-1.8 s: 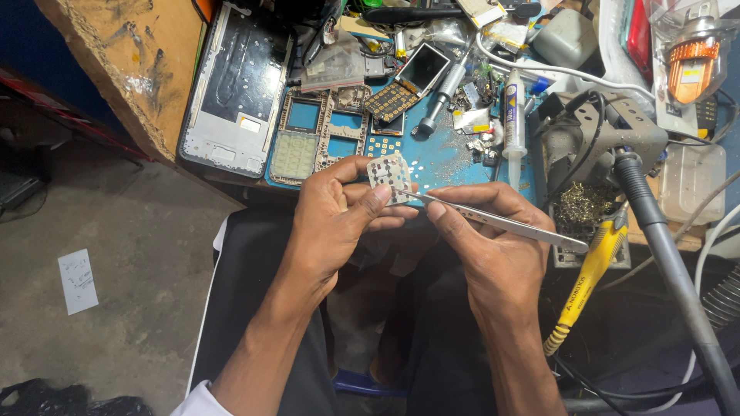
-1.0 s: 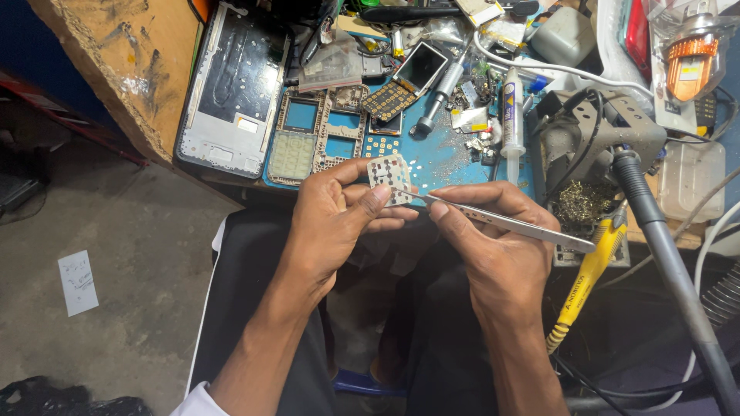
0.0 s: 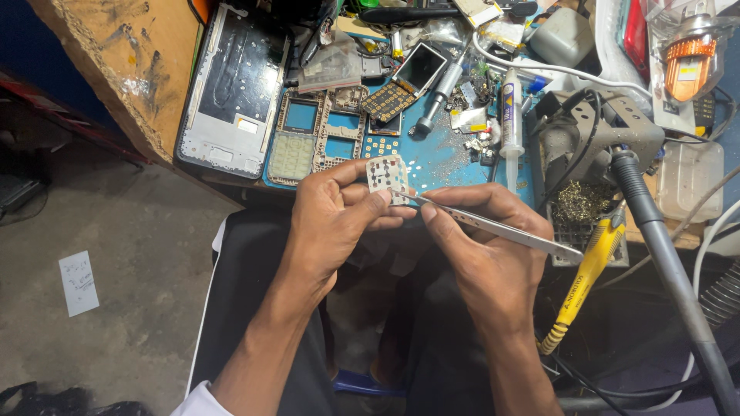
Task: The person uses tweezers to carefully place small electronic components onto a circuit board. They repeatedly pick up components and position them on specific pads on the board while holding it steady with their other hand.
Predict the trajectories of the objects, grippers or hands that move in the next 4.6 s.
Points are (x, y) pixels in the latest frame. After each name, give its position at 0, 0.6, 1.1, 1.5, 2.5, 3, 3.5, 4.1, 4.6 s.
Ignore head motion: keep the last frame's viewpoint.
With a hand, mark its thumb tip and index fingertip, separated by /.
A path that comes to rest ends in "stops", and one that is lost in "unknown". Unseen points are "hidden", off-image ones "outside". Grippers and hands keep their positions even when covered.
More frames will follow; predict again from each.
small white keypad membrane sheet: (387, 180) (385, 179) (389, 182) (387, 181) (411, 197) (407, 199) (404, 197) (388, 185) (412, 199)
metal tweezers: (490, 225) (489, 227) (486, 227) (499, 224) (482, 222) (475, 224) (475, 222) (506, 222) (484, 224)
left hand: (389, 190)/(397, 166) (389, 187)/(396, 165) (389, 193)/(397, 167) (389, 191)/(397, 167) (408, 211)/(417, 160) (410, 207)/(415, 163) (406, 205)/(412, 162) (392, 193)/(397, 153) (414, 210)/(416, 155)
right hand: (430, 208)/(435, 196) (429, 209)/(435, 195) (427, 209)/(433, 195) (439, 204)/(450, 192) (434, 204)/(432, 194) (427, 205)/(426, 197) (432, 200)/(426, 195) (475, 189)/(455, 185) (434, 205)/(430, 198)

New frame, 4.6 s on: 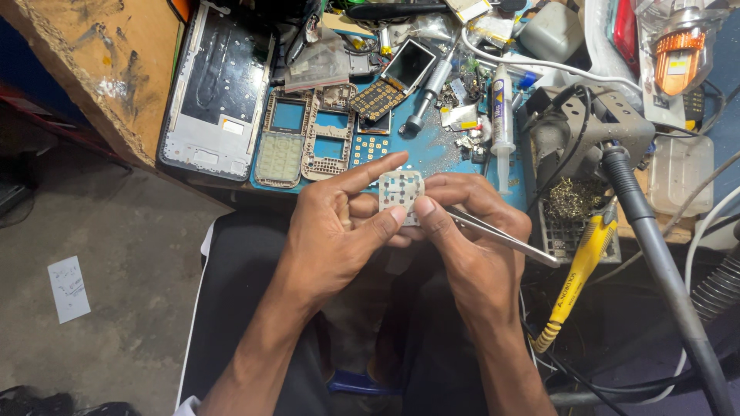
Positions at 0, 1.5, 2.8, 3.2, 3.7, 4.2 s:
small white keypad membrane sheet: (400, 198) (396, 202) (390, 194) (396, 191) (380, 180) (365, 179)
metal tweezers: (473, 222) (466, 224) (472, 225) (475, 226) (495, 218) (492, 219)
left hand: (402, 209)/(404, 153) (395, 199)/(383, 155) (376, 179)/(374, 152) (377, 178)/(384, 151) (375, 183)/(374, 147) (360, 184)/(359, 147)
right hand: (423, 203)/(418, 196) (418, 209)/(413, 211) (424, 205)/(413, 206) (423, 205)/(416, 209) (437, 200)/(441, 187) (440, 200)/(448, 184)

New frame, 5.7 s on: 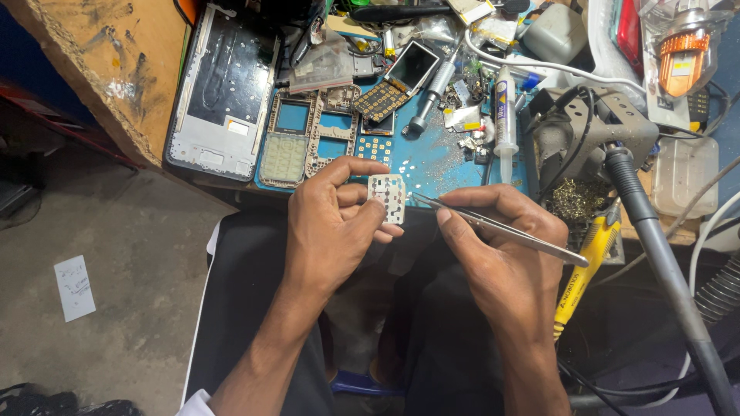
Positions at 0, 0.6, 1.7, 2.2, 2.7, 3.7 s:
left hand: (377, 200)/(385, 169) (377, 199)/(385, 171) (378, 198)/(379, 165) (377, 196)/(377, 167) (377, 196)/(374, 165) (373, 195)/(366, 161)

